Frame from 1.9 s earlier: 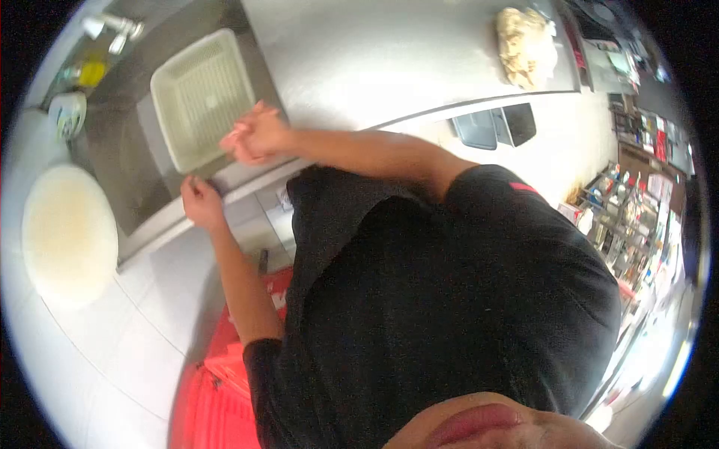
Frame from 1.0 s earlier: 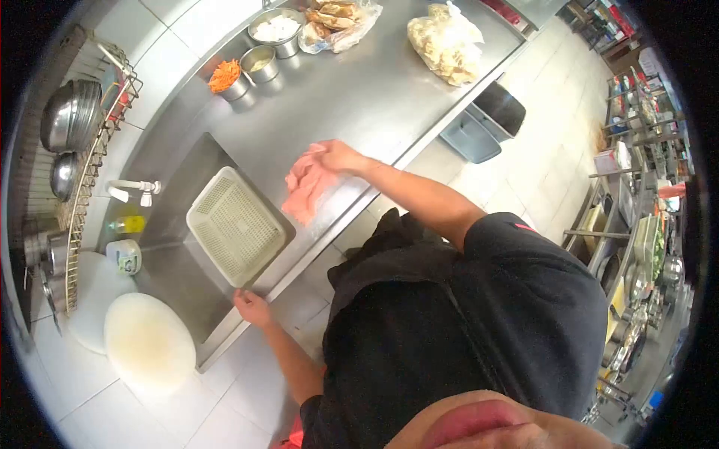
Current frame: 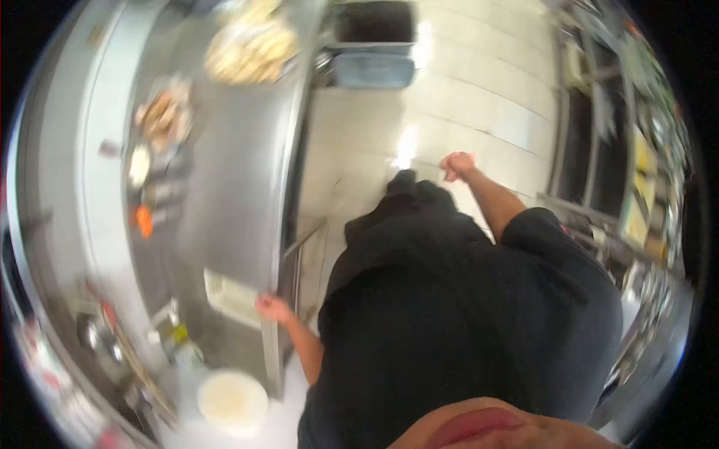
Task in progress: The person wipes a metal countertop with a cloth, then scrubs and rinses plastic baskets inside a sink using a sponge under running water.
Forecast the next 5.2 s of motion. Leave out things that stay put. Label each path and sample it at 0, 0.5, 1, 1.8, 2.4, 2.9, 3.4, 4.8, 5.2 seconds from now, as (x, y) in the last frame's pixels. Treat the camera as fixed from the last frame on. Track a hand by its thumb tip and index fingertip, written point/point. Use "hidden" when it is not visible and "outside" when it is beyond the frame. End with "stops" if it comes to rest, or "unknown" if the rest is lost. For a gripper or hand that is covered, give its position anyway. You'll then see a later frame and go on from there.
pink cloth: (454, 167) (532, 156) (655, 207) hidden hidden hidden hidden hidden hidden
blue-green sponge: hidden hidden hidden hidden hidden hidden (187, 359) hidden (228, 268)
left hand: (263, 296)/(258, 296) (262, 275)/(258, 274) (265, 270)/(261, 271) (274, 327)/(266, 329) (264, 356)/(261, 357) (259, 371)/(256, 372) (259, 376)/(256, 377) (259, 373)/(256, 373) (245, 346)/(243, 345)
right hand: (448, 160)/(445, 164) (534, 155)/(529, 152) (615, 169)/(611, 168) (266, 191)/(259, 187) (253, 201)/(252, 190) (191, 280)/(190, 276) (172, 315)/(176, 317) (168, 359)/(170, 354) (217, 276)/(217, 271)

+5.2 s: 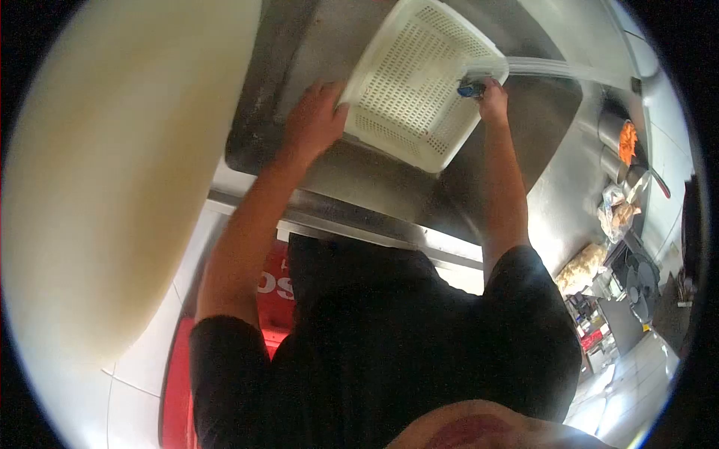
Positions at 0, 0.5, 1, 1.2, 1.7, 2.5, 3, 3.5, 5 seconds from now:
white perforated plastic basket: (421, 85) (410, 100) (413, 98) (413, 93) (413, 90) (414, 92) (418, 95) (421, 96) (421, 80)
blue-green sponge: (472, 88) (389, 66) (417, 57) (443, 45) (364, 103) (399, 92) (419, 87) (368, 116) (369, 47)
left hand: (344, 106)/(337, 86) (359, 69)/(349, 58) (358, 66)/(349, 54) (358, 67)/(348, 55) (350, 64)/(339, 50) (356, 63)/(344, 47) (360, 67)/(348, 51) (363, 66)/(352, 51) (356, 70)/(346, 52)
right hand: (482, 74)/(479, 68) (399, 74)/(398, 70) (415, 68)/(416, 59) (435, 44)/(440, 41) (380, 106)/(368, 99) (416, 47)/(414, 40) (420, 93)/(418, 88) (379, 125)/(371, 117) (369, 47)/(371, 44)

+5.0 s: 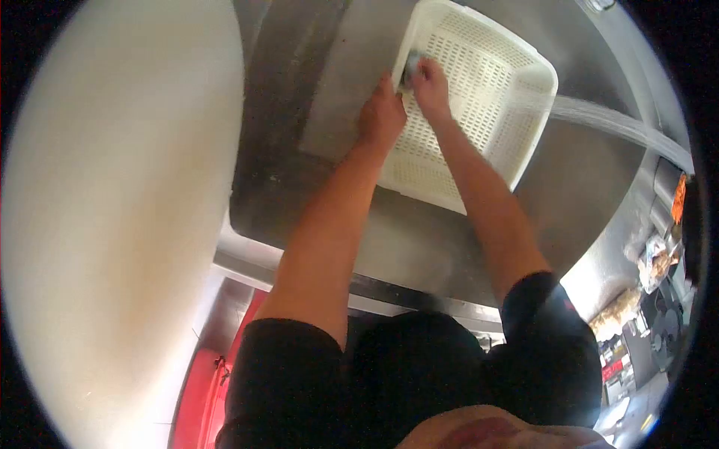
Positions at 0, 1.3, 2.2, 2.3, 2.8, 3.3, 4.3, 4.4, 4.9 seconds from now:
white perforated plastic basket: (470, 107) (482, 113) (483, 115) (485, 118) (476, 131) (468, 130) stops
blue-green sponge: (412, 67) outside (318, 57) (354, 29) (534, 3) (564, 44) outside outside outside
left hand: (398, 98)/(386, 74) (422, 108)/(410, 90) (418, 114)/(414, 97) (407, 124)/(401, 107) (405, 131)/(400, 113) (397, 137)/(395, 120) stops
right hand: (413, 68)/(415, 65) (332, 23)/(336, 18) (323, 69)/(320, 60) (362, 37)/(360, 28) (534, 4)/outside (557, 30)/(549, 22) outside outside outside

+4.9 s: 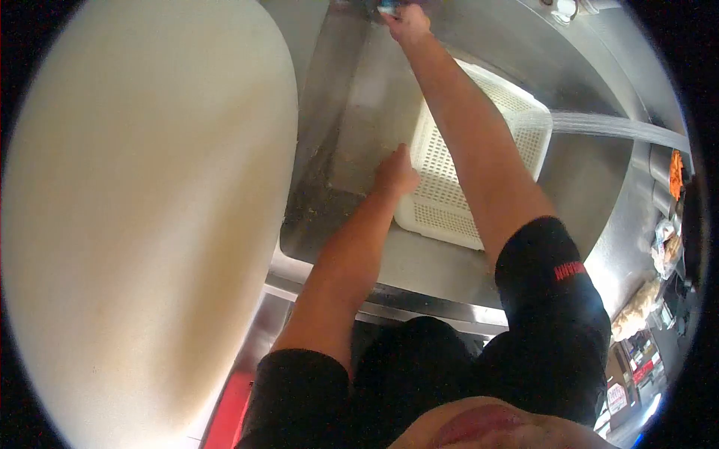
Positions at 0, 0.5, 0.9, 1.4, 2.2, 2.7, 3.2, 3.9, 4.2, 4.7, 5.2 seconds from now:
white perforated plastic basket: (470, 155) (475, 158) (472, 156) (476, 158) (475, 156) (470, 157) (473, 155) (484, 164) (513, 182) (526, 254) (522, 179)
blue-green sponge: (389, 8) (411, 18) (544, 79) (576, 100) (517, 40) (524, 40) outside (550, 101) (463, 236) (602, 273) (612, 104)
left hand: (408, 168)/(403, 154) (409, 165)/(405, 151) (413, 167)/(409, 154) (413, 168)/(409, 155) (409, 166)/(404, 153) (410, 168)/(405, 154) (407, 165)/(405, 149) (430, 162)/(427, 152) (477, 164)/(474, 152) (499, 147)/(485, 140) (481, 123)/(476, 130)
right hand: (410, 5)/outside (422, 18)/(420, 14) (513, 69)/(520, 72) (570, 91)/(570, 90) (516, 42)/(524, 40) (513, 30)/(516, 28) outside (563, 113)/(551, 98) (479, 236)/(473, 214) (581, 306)/(587, 273) (611, 85)/(604, 65)

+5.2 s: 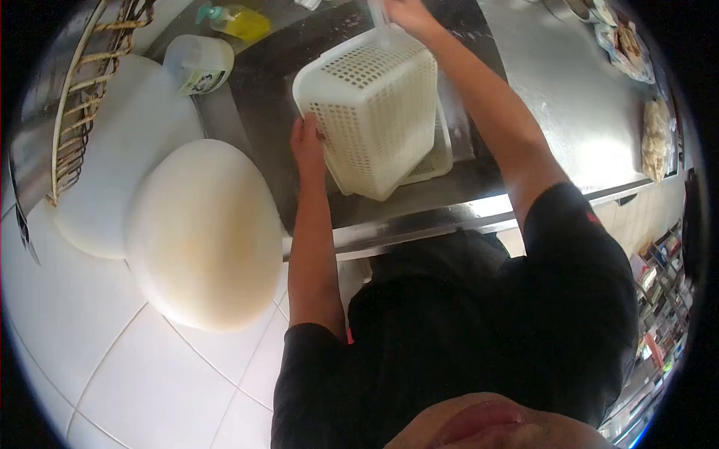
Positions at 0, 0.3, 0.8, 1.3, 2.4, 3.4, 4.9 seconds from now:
white perforated plastic basket: (368, 112) (353, 123) (355, 112) (359, 108) (404, 102) (390, 86) (365, 127)
blue-green sponge: (382, 11) (337, 64) (357, 66) (378, 80) (391, 34) (404, 31) hidden
left hand: (309, 113)/(317, 115) (295, 100)/(303, 102) (287, 116)/(299, 113) (293, 129)/(300, 121) (364, 85)/(366, 79) (316, 99)/(308, 100) (333, 158)/(330, 158)
right hand: (362, 7)/outside (348, 77)/(342, 72) (368, 79)/(366, 63) (377, 90)/(381, 82) (393, 37)/(384, 27) (412, 36)/(393, 22) (232, 79)/(253, 53)

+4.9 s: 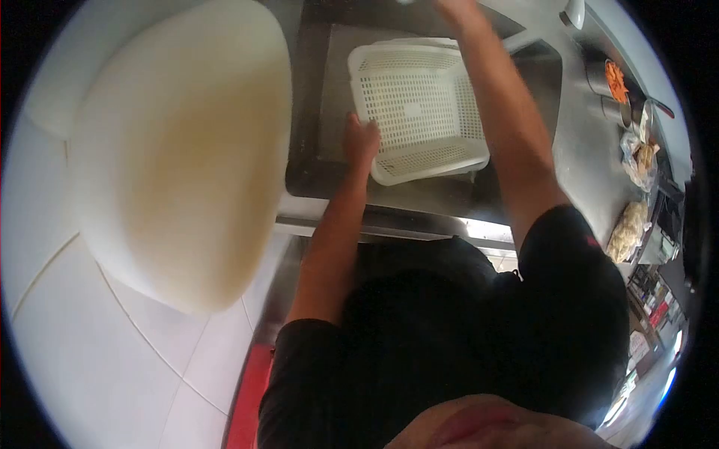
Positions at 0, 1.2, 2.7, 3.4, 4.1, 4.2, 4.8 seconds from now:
white perforated plastic basket: (418, 110) (415, 107) (417, 120) (423, 119) (421, 111) (419, 114) (429, 123)
white scrub brush: hidden (426, 78) (390, 134) (451, 130) (389, 80) (362, 98) (421, 170)
left hand: (370, 124)/(363, 122) (363, 120)/(354, 114) (362, 119)/(353, 111) (370, 120)/(362, 113) (365, 119)/(358, 110) (364, 120)/(357, 111) (377, 125)/(364, 117)
right hand: outside (413, 91)/(427, 87) (397, 144)/(402, 129) (444, 135)/(449, 127) (387, 94)/(401, 87) (371, 109)/(381, 97) (435, 189)/(425, 171)

